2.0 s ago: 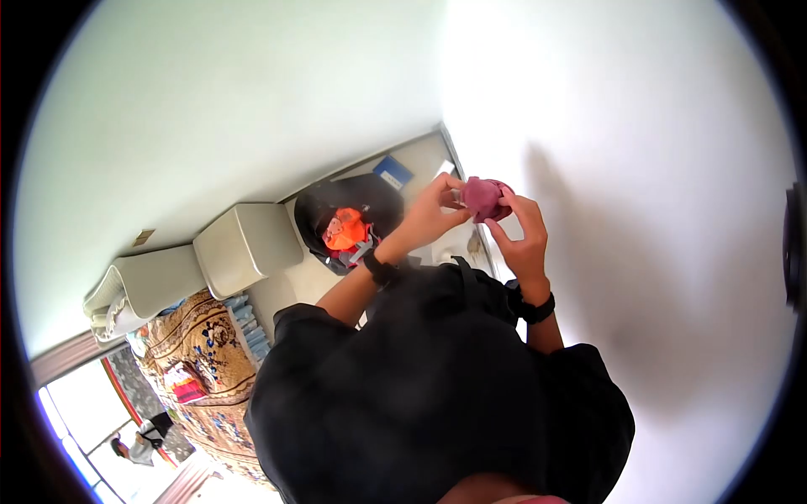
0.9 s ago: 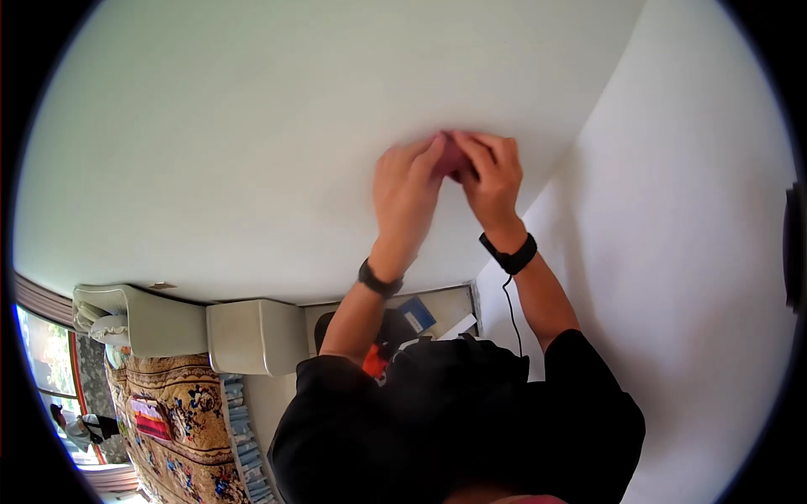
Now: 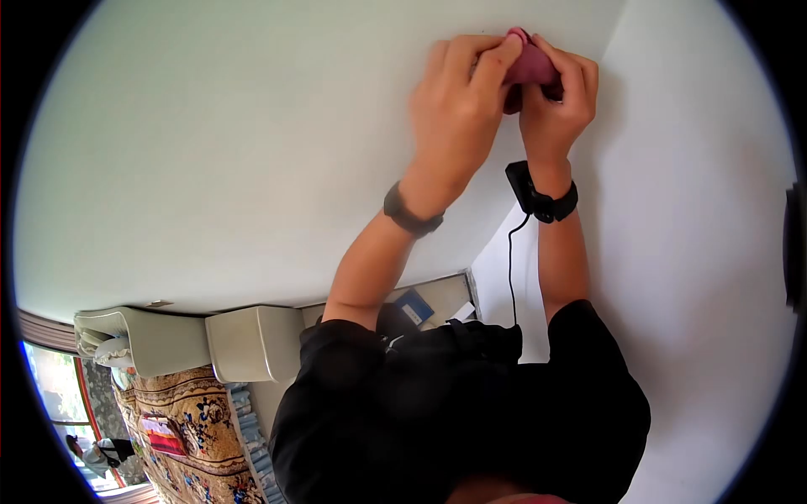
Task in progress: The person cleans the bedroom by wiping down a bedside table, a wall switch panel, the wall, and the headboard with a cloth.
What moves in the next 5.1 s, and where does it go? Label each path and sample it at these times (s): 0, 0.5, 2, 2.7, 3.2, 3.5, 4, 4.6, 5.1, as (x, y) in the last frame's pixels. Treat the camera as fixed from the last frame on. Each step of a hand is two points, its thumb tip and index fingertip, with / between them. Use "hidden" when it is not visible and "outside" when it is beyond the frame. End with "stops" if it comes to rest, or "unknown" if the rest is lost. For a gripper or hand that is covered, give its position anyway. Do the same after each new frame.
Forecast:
purple-pink cloth: (530, 66) (493, 187) (456, 170) (351, 116) (395, 191) (258, 190) (422, 182) (372, 19) (403, 203)
left hand: (494, 83)/(515, 52) (474, 197)/(485, 178) (434, 184)/(438, 162) (352, 142)/(320, 113) (382, 204)/(374, 179) (268, 196)/(246, 186) (408, 192)/(401, 168) (342, 51)/(330, 14) (392, 216)/(387, 193)
right hand: (535, 77)/(534, 45) (497, 187)/(496, 169) (462, 172)/(459, 148) (380, 112)/(350, 87) (412, 192)/(398, 167) (286, 182)/(258, 167) (440, 178)/(427, 158) (402, 29)/outside (425, 200)/(409, 185)

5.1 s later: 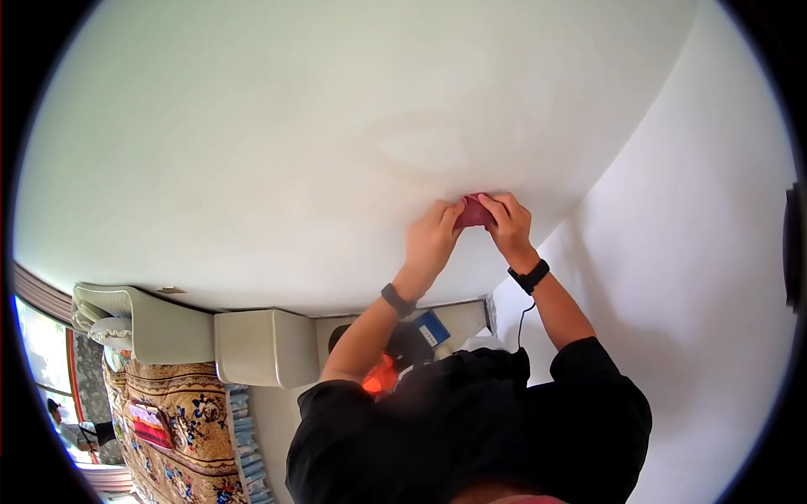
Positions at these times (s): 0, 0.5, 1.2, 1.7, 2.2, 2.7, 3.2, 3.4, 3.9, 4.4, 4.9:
purple-pink cloth: (474, 212) (545, 114) (396, 63) (408, 219) (462, 115) (466, 308) (489, 416) (483, 434) (435, 443) (323, 428) (272, 395)
left hand: (463, 223)/(465, 200) (520, 127)/(530, 96) (373, 88)/(374, 51) (391, 227)/(393, 212) (439, 130)/(436, 99) (459, 316)/(456, 301) (484, 426)/(484, 407) (478, 441)/(480, 422) (432, 451)/(430, 434) (320, 435)/(318, 423) (273, 400)/(272, 389)
right hand: (491, 213)/(483, 195) (556, 122)/(556, 95) (427, 73)/(415, 38) (422, 214)/(411, 203) (484, 122)/(470, 93) (475, 312)/(471, 297) (490, 422)/(494, 407) (485, 438)/(487, 425) (442, 447)/(438, 433) (331, 433)/(322, 419) (272, 399)/(269, 387)

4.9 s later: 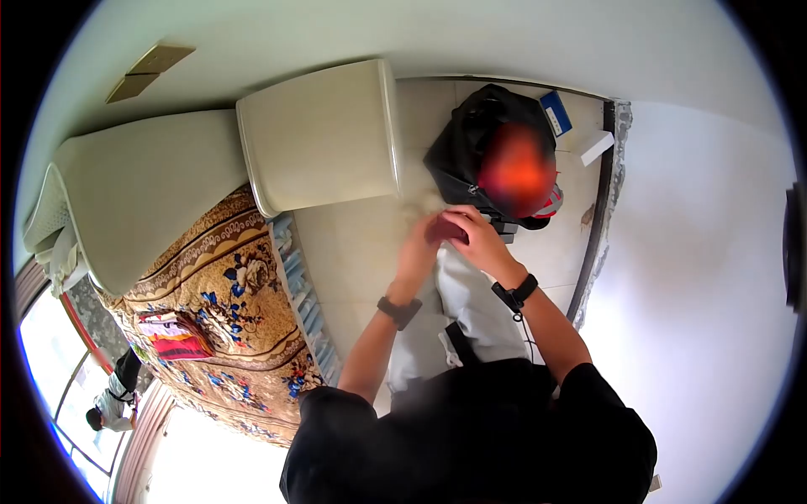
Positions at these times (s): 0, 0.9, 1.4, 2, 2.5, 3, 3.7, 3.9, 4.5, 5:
purple-pink cloth: (444, 229) (389, 126) (400, 184) (396, 146) (400, 202) (408, 202) (407, 190) (408, 187) (408, 198) (378, 204)
left hand: (440, 237)/(432, 216) (382, 133)/(381, 119) (393, 191)/(392, 181) (389, 152)/(388, 142) (392, 205)/(392, 198) (397, 203)/(399, 201) (396, 192)/(402, 192) (398, 188)/(401, 186) (396, 196)/(399, 198) (372, 205)/(370, 203)
right hand: (452, 240)/(446, 216) (394, 129)/(392, 115) (404, 183)/(402, 171) (402, 151)/(401, 135) (404, 208)/(404, 197) (409, 203)/(410, 197) (404, 188)/(409, 186) (404, 186)/(407, 183) (406, 193)/(408, 192) (378, 201)/(378, 199)

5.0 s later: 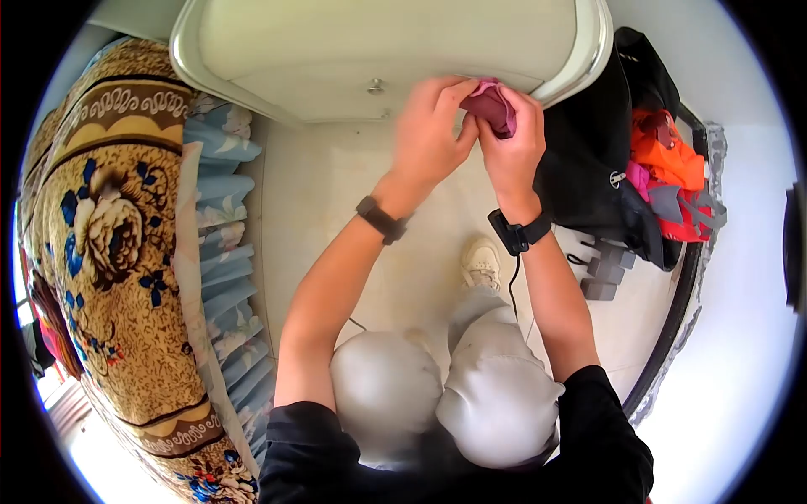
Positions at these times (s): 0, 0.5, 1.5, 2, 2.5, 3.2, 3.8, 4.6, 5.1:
purple-pink cloth: (489, 108) (531, 65) outside (201, 44) outside (286, 24) (721, 454) outside (556, 16)
left hand: (469, 110)/(474, 87) (487, 65)/(503, 41) outside (198, 45)/(208, 14) outside (274, 29)/(289, 12) (699, 487)/(732, 437) outside outside
right hand: (480, 114)/(497, 87) (518, 70)/(528, 33) (511, 6)/outside (213, 27)/(229, 24) outside (306, 31)/(311, 17) (698, 476)/(731, 414) outside (564, 29)/(556, 5)

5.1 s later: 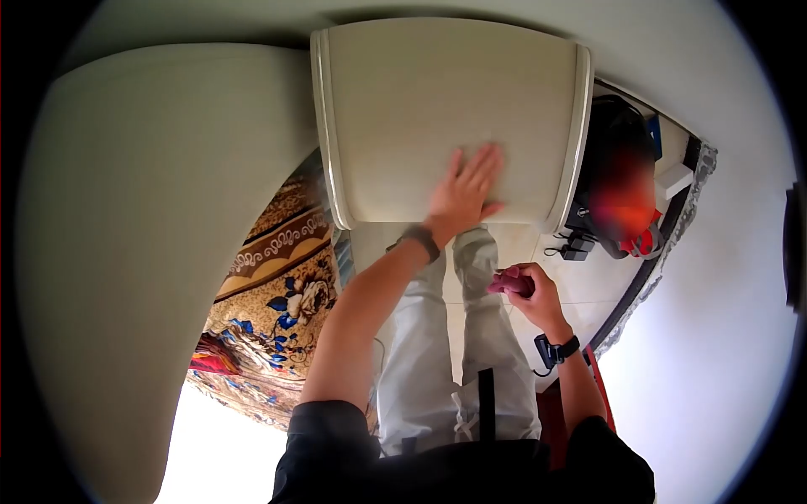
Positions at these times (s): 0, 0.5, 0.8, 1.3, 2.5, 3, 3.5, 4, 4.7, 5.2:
purple-pink cloth: (512, 283) (520, 275) (530, 287) (526, 278) (548, 233) (559, 242) (556, 244) (513, 205) (467, 185) (536, 197)
left hand: (496, 204)/(499, 159) (513, 135)/(503, 85) (505, 223)/(528, 187) (527, 198)/(531, 154) (521, 171)/(537, 176) (386, 201)/(410, 194) (473, 175)/(487, 165) (493, 205)/(486, 166) (466, 204)/(442, 182) (537, 212)/(525, 189)
right hand: (511, 289)/(517, 274) (519, 282)/(525, 268) (527, 293)/(532, 278) (525, 287)/(529, 271) (557, 227)/(555, 216) (569, 237)/(568, 225) (565, 240)/(564, 225) (522, 202)/(518, 186) (481, 173)/(488, 163) (543, 176)/(554, 184)

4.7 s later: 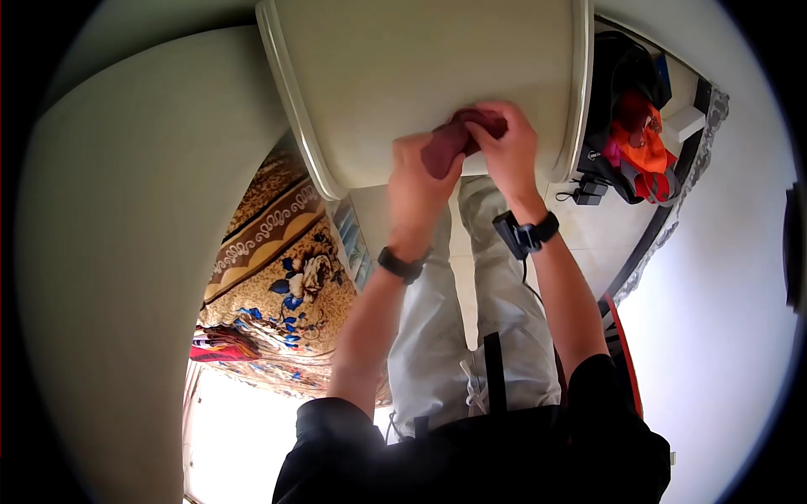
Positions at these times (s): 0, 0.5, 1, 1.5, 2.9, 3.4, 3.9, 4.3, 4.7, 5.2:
purple-pink cloth: (458, 137) (540, 144) (499, 117) (405, 138) (536, 103) (503, 2) (506, 196) (445, 100) (374, 74) (562, 182)
left hand: (459, 159)/(428, 137) (543, 162)/(526, 137) (503, 142)/(475, 120) (420, 150)/(396, 133) (531, 98)/(526, 85) (495, 3)/outside (499, 193)/(501, 183) (437, 110)/(422, 95) (381, 85)/(361, 77) (551, 165)/(550, 156)
right hand: (473, 122)/(479, 110) (546, 120)/(559, 128) (517, 96)/(534, 107) (429, 109)/(439, 103) (539, 89)/(539, 80) outside (513, 190)/(514, 183) (460, 104)/(468, 99) (391, 99)/(386, 73) (552, 183)/(558, 165)

